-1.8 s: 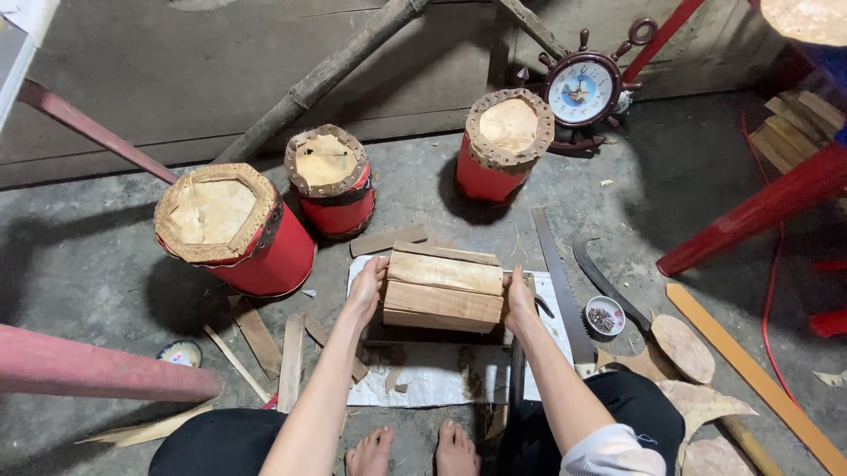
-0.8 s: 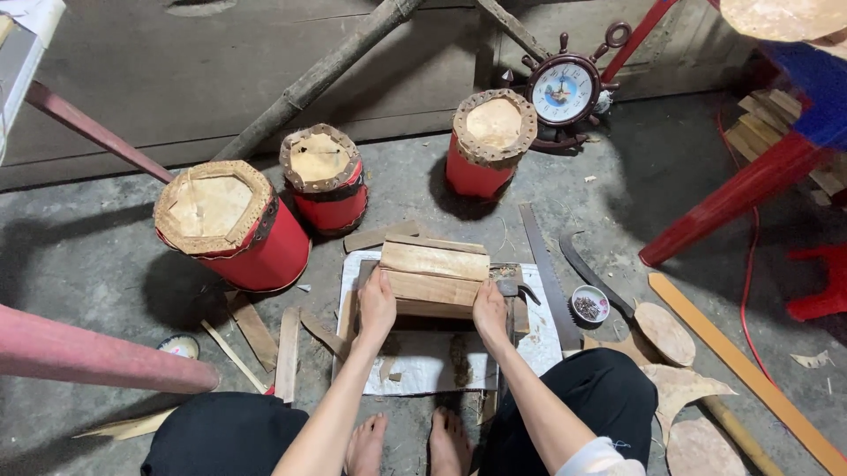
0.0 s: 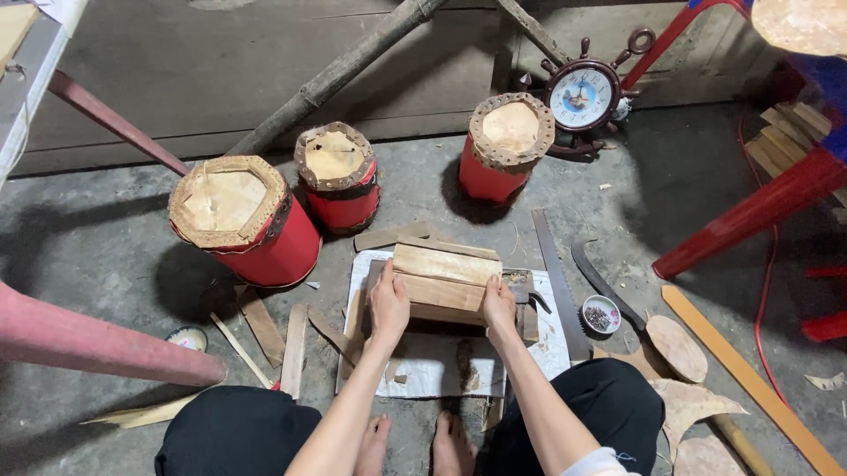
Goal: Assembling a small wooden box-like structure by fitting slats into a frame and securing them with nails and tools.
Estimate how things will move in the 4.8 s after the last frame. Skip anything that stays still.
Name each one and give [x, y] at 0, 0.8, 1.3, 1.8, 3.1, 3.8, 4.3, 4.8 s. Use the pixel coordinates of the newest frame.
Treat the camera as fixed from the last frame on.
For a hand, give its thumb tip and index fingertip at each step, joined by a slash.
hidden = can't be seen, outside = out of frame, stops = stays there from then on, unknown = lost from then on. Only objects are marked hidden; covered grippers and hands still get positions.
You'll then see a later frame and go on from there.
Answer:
pale wide wooden slat: [294, 350] [294, 350] [294, 350] [294, 350] [294, 350] [300, 358] [287, 334] [296, 349]
narrow brown wood strip: [332, 333] [332, 333] [332, 333] [332, 333] [319, 334] [321, 362] stops
left hand: [397, 279]/[392, 261] [394, 267]/[396, 259] [340, 253]/[374, 248] [310, 332]/[318, 334] [353, 361]/[333, 366] [318, 391]/[289, 384] [300, 355]/[304, 360] [307, 383]/[355, 359]
right hand: [493, 274]/[490, 279] [494, 273]/[490, 278] [496, 267]/[494, 274] [528, 274]/[503, 276] [539, 270]/[526, 267] [547, 272]/[534, 266] [554, 278]/[544, 269] [452, 292]/[436, 280]

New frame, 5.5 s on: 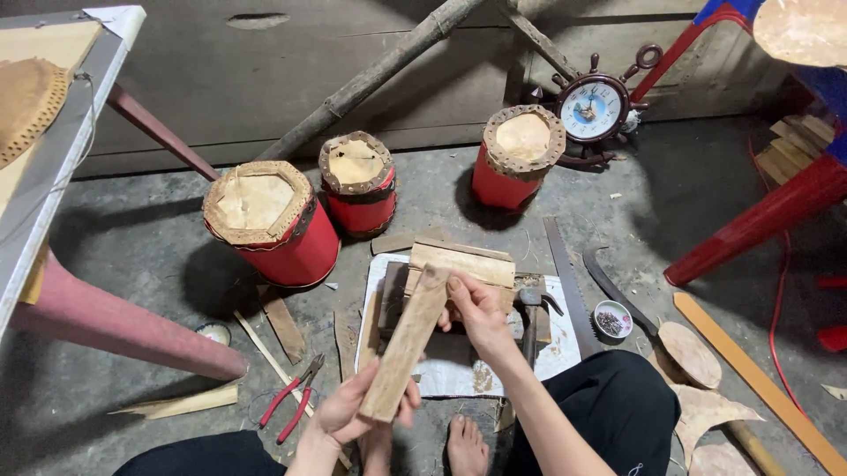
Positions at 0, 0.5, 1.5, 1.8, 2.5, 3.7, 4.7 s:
pale wide wooden slat: [406, 344] [405, 340] [377, 294] [406, 317] [431, 332] [474, 265] [532, 261]
left hand: [378, 360]/[420, 358] [381, 355]/[407, 361] [373, 342]/[370, 311] [395, 362]/[381, 314] [426, 338]/[442, 324] [415, 272]/[426, 258] [404, 250]/[405, 264]
right hand: [451, 284]/[434, 274] [471, 273]/[455, 265] [421, 371]/[431, 392] [446, 316]/[432, 297] [464, 296]/[451, 294] [460, 330]/[470, 304] [516, 268]/[514, 271]

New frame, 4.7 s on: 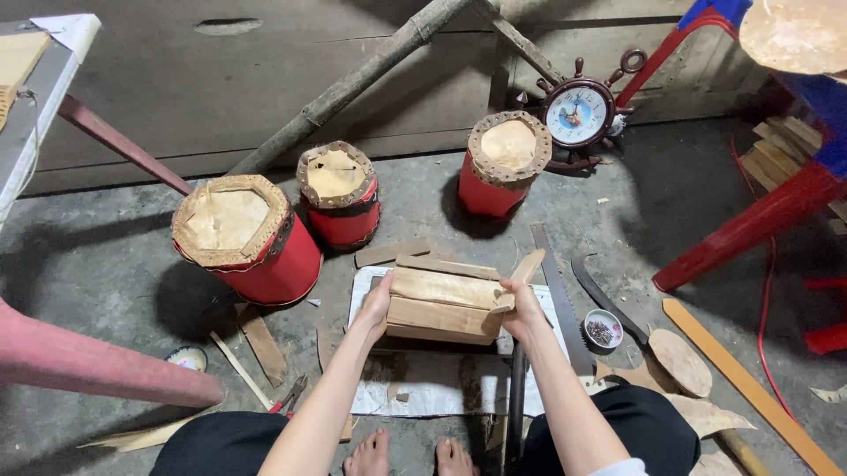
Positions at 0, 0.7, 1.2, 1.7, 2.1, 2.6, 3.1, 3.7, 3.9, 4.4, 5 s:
slatted wooden drum frame: [446, 300] [441, 326] [443, 329] [442, 291] [437, 299] [434, 307] [433, 312] [435, 320] [434, 323] [432, 323] [431, 306]
pale wide wooden slat: [519, 280] [514, 304] [516, 307] [520, 284] [510, 293] [509, 305] [509, 311] [510, 297] [507, 300] [506, 303] [508, 292]
left hand: [390, 268]/[391, 280] [383, 283]/[396, 297] [389, 293]/[390, 297] [387, 276]/[393, 270] [380, 290]/[385, 285] [373, 280]/[390, 290] [381, 281]/[381, 279] [376, 315]/[381, 304] [376, 317]/[383, 304] [376, 316]/[385, 303] [378, 311]/[388, 292]
right hand: [504, 282]/[503, 284] [502, 305]/[498, 299] [504, 310]/[502, 306] [504, 296]/[506, 283] [495, 306]/[496, 295] [495, 316]/[496, 308] [495, 324]/[494, 315] [489, 297]/[486, 295] [488, 301]/[485, 299] [491, 303]/[484, 299] [494, 301]/[486, 286]

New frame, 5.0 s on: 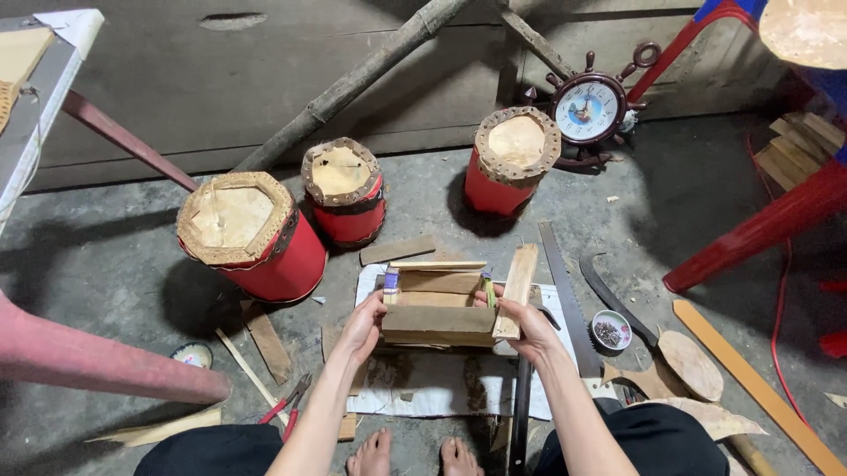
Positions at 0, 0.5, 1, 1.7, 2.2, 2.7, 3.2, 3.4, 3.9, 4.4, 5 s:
pale wide wooden slat: [516, 291] [517, 293] [542, 275] [514, 243] [507, 252] [508, 251] [515, 251] stops
right hand: [502, 300]/[494, 285] [504, 300]/[496, 285] [516, 289]/[519, 274] [505, 259]/[500, 253] [497, 263]/[489, 262] [496, 264]/[489, 258] [496, 253]/[495, 257] [495, 257]/[498, 262] [495, 261]/[499, 267] stops

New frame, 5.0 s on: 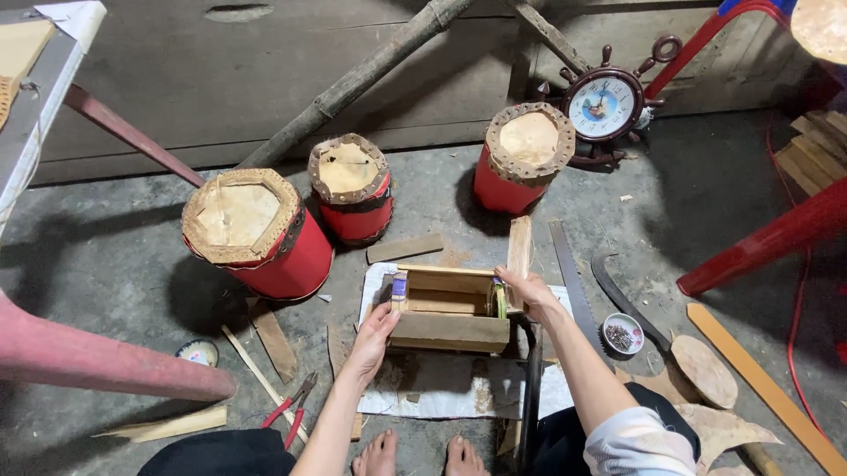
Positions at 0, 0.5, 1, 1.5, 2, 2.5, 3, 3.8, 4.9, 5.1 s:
pale wide wooden slat: [519, 262] [502, 232] [435, 297] [436, 301] [437, 299] [437, 300] [439, 297] stops
left hand: [395, 313]/[400, 303] [393, 311]/[399, 299] [395, 313]/[397, 296] [395, 316]/[395, 299] [390, 308]/[391, 297] [380, 304]/[381, 302] [391, 296]/[384, 296] [388, 293]/[382, 291] stops
right hand: [496, 268]/[502, 279] [505, 262]/[512, 252] [448, 313]/[445, 282] [447, 316]/[445, 285] [450, 317]/[445, 287] [450, 316]/[444, 286] [468, 283]/[471, 254] [495, 295]/[499, 298] stops

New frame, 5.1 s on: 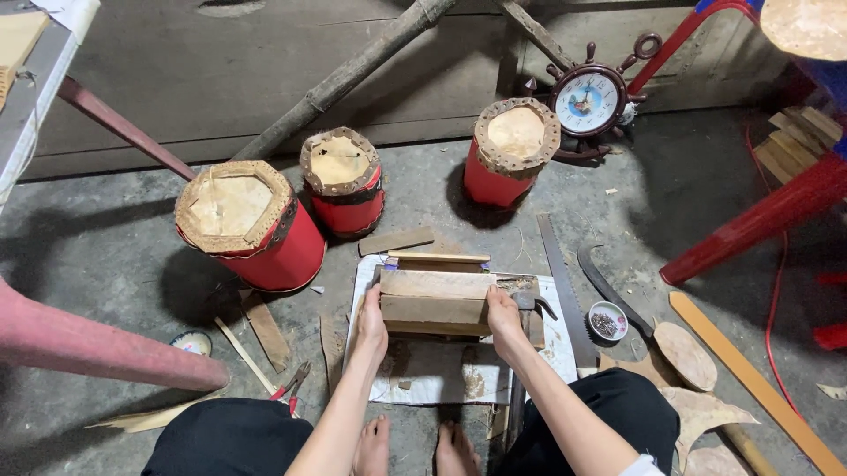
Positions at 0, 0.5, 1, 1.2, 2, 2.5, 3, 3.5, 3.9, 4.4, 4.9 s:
left hand: [378, 276]/[375, 281] [389, 273]/[384, 277] [388, 274]/[383, 280] [388, 275]/[384, 279] [401, 284]/[391, 276] [453, 328]/[446, 272] [453, 329]/[451, 279] stops
right hand: [492, 284]/[487, 289] [490, 285]/[487, 291] [489, 285]/[484, 290] [489, 286]/[482, 291] [485, 281]/[479, 288] [485, 283]/[477, 290] [512, 281]/[488, 287] [500, 292]/[495, 265] [493, 304]/[492, 264] [493, 306]/[493, 271] [488, 293]/[496, 285]

